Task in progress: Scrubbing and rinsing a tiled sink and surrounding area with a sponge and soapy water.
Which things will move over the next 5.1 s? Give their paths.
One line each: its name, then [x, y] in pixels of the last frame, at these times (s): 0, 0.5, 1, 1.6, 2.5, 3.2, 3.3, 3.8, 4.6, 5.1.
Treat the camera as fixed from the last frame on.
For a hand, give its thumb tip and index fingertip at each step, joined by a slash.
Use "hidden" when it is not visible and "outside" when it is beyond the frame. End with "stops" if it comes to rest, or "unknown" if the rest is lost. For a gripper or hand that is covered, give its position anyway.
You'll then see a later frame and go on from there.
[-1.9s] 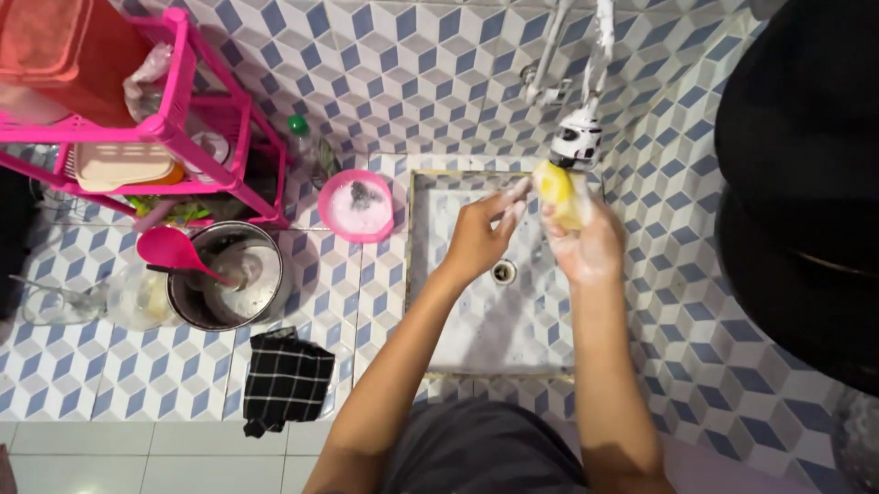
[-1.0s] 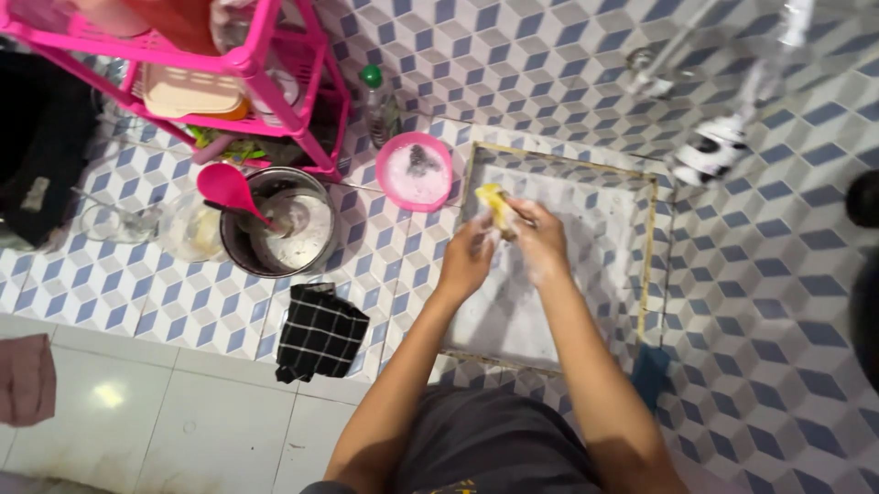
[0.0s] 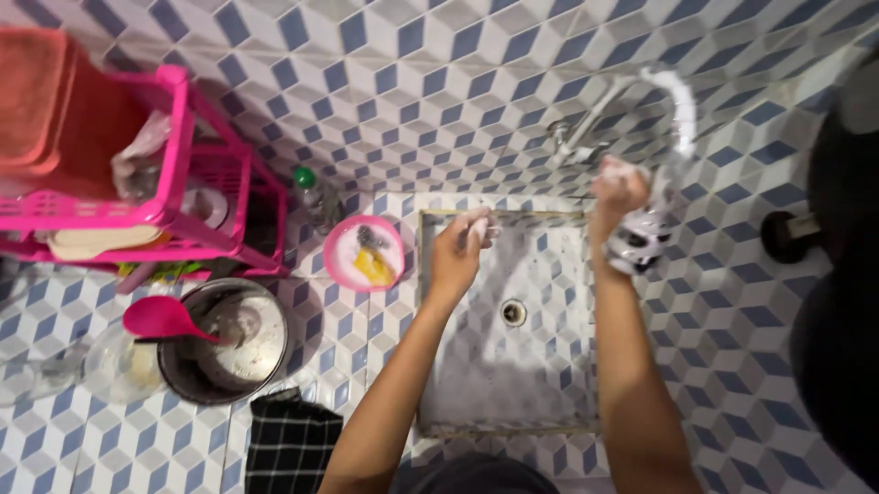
left hand: [481, 226]/[487, 212] [483, 233]/[494, 221] [553, 256]/[567, 252] [597, 219]/[598, 224] [535, 297]/[563, 273] [571, 185]/[597, 183] [545, 204]/[564, 200] [527, 250]/[571, 233] [498, 281]/[540, 261] [659, 7]/[684, 44]
right hand: [610, 168]/[605, 162] [599, 151]/[599, 151] [565, 259]/[543, 248] [600, 245]/[555, 241] [619, 300]/[578, 286] [709, 240]/[681, 210] [707, 272]/[691, 249] [639, 268]/[590, 240] [598, 282]/[555, 263] [757, 40]/[689, 15]

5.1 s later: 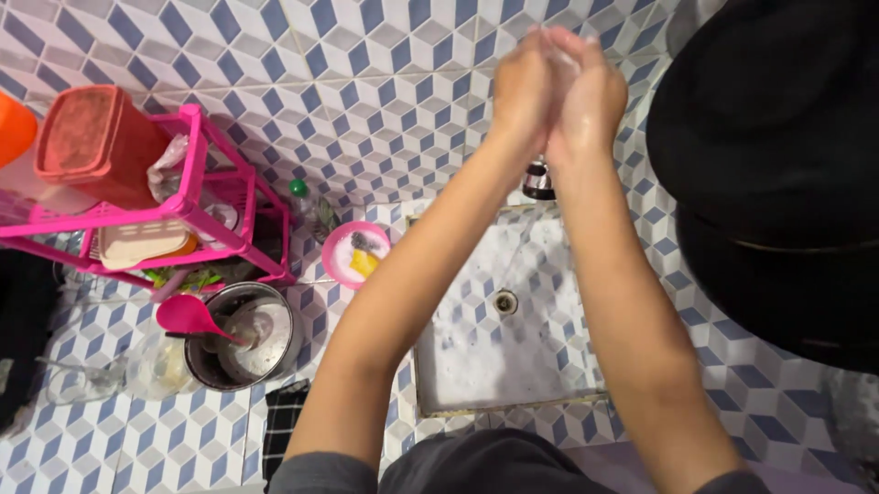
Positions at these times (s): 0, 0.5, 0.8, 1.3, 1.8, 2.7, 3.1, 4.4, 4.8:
left hand: [533, 28]/[559, 50] [515, 145]/[533, 152] [492, 228]/[525, 213] [490, 229]/[527, 213] [464, 246]/[503, 221] [526, 6]/[552, 35] [510, 100]/[524, 109] [487, 239]/[515, 220] [538, 90]/[543, 72]
right hand: [597, 40]/[553, 31] [611, 169]/[585, 155] [574, 232]/[544, 218] [573, 234]/[542, 218] [558, 243]/[519, 232] [596, 13]/[563, 20] [588, 102]/[553, 89] [567, 240]/[526, 231] [609, 89]/[567, 78]

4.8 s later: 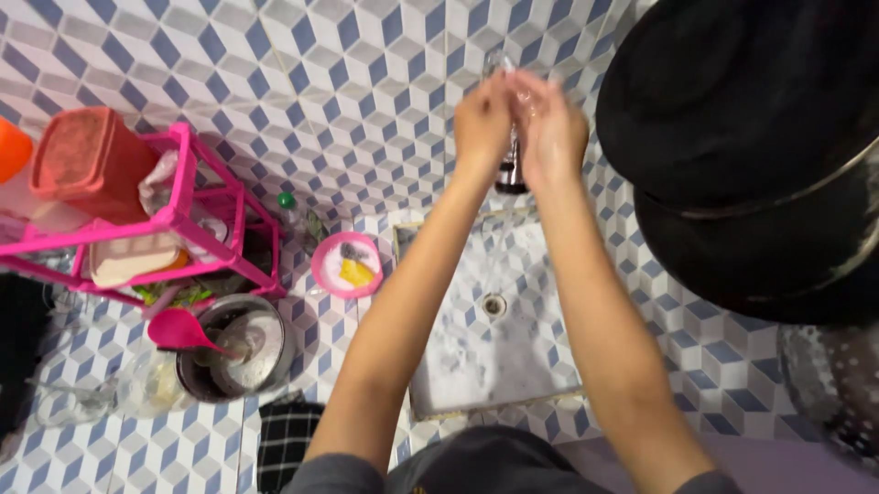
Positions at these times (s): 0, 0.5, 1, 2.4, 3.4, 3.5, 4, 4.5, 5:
yellow sponge: [356, 273] [356, 273] [356, 273] [356, 273] [356, 273] [372, 266] [379, 279] [388, 259] [507, 253]
left hand: [497, 85]/[502, 69] [503, 220]/[515, 207] [505, 255]/[545, 261] [542, 226]/[543, 223] [393, 281]/[389, 275] [392, 286]/[390, 281] [397, 283]/[372, 271] [396, 269]/[379, 249] [519, 256]/[497, 246]
right hand: [559, 79]/[522, 72] [532, 209]/[529, 210] [485, 223]/[489, 225] [522, 154]/[530, 149] [478, 267]/[477, 260] [477, 266]/[476, 259] [479, 257]/[475, 256] [486, 261]/[481, 262] [519, 250]/[524, 257]

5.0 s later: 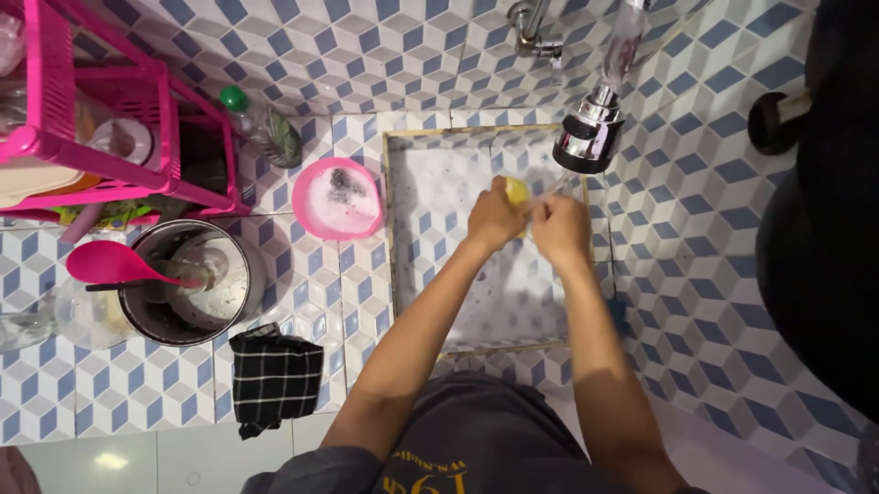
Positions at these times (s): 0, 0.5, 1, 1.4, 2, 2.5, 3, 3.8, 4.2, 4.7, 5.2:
yellow sponge: [514, 193] [452, 216] [436, 208] [434, 195] [434, 195] [419, 205] [424, 202] [426, 186] [424, 193] [420, 189] [422, 156]
left hand: [532, 205]/[504, 187] [462, 228]/[446, 202] [446, 217]/[424, 191] [427, 251]/[422, 222] [433, 239]/[448, 213] [439, 235]/[416, 207] [439, 212]/[426, 189] [444, 205]/[431, 177] [438, 209]/[425, 180] [437, 210]/[422, 181] [440, 167]/[426, 149]
right hand: [535, 199]/[538, 208] [588, 56]/[546, 75] [542, 104]/[524, 114] [499, 249]/[498, 253] [496, 289]/[495, 292] [511, 287]/[528, 256] [514, 281]/[532, 251] [515, 283]/[531, 254] [511, 278]/[526, 249] [504, 267]/[519, 237] [506, 268]/[522, 238]

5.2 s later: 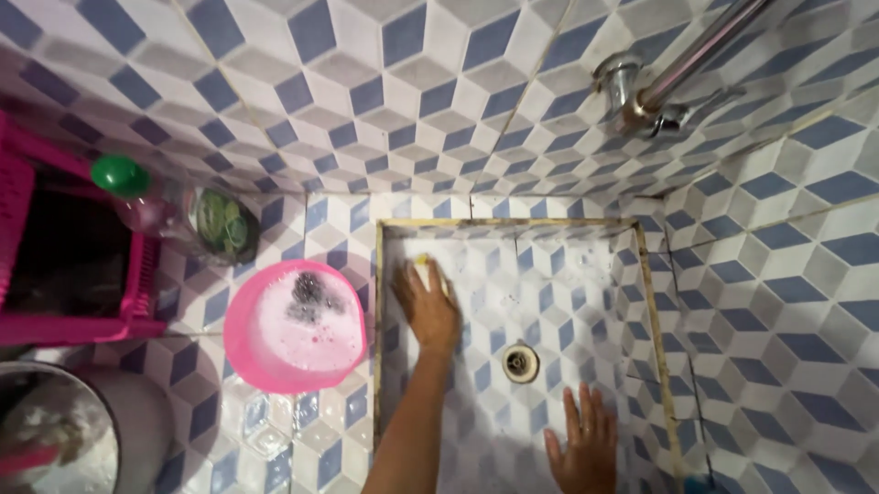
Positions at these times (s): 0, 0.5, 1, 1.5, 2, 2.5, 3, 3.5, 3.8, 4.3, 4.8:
yellow sponge: [429, 273] [445, 302] [444, 295] [429, 278] [451, 292] [452, 322] [478, 314] [481, 311] [431, 280] [477, 271] [471, 356]
left hand: [452, 285]/[433, 260] [458, 321]/[447, 285] [456, 320]/[455, 280] [443, 303]/[437, 262] [464, 322]/[470, 278] [470, 343]/[459, 298] [480, 333]/[495, 314] [483, 340]/[497, 321] [446, 296]/[420, 267] [470, 295]/[490, 261] [493, 377]/[487, 340]
right hand: [546, 432]/[568, 390] [554, 441]/[574, 398] [555, 440]/[575, 397] [553, 443]/[573, 399] [553, 445]/[574, 403] [553, 445]/[572, 402] [553, 449]/[573, 404] [551, 454]/[571, 410] [554, 449]/[576, 407] [554, 447]/[574, 404] [547, 448]/[568, 406]

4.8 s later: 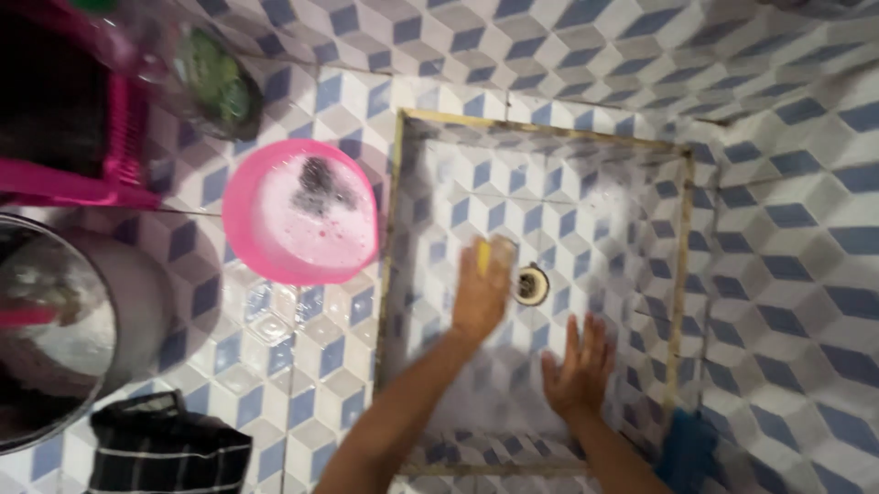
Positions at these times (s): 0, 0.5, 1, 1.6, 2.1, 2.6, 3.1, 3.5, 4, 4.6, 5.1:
yellow sponge: [492, 258] [449, 206] [445, 170] [443, 187] [444, 177] [455, 198] [467, 225] [478, 271] [476, 243] [494, 278] [492, 256]
left hand: [506, 282]/[508, 246] [477, 223]/[456, 188] [491, 202]/[460, 159] [495, 214]/[456, 170] [497, 213]/[460, 160] [507, 231]/[474, 184] [509, 260]/[489, 211] [513, 302]/[494, 256] [511, 279]/[493, 235] [522, 308]/[509, 267] [523, 296]/[511, 251]

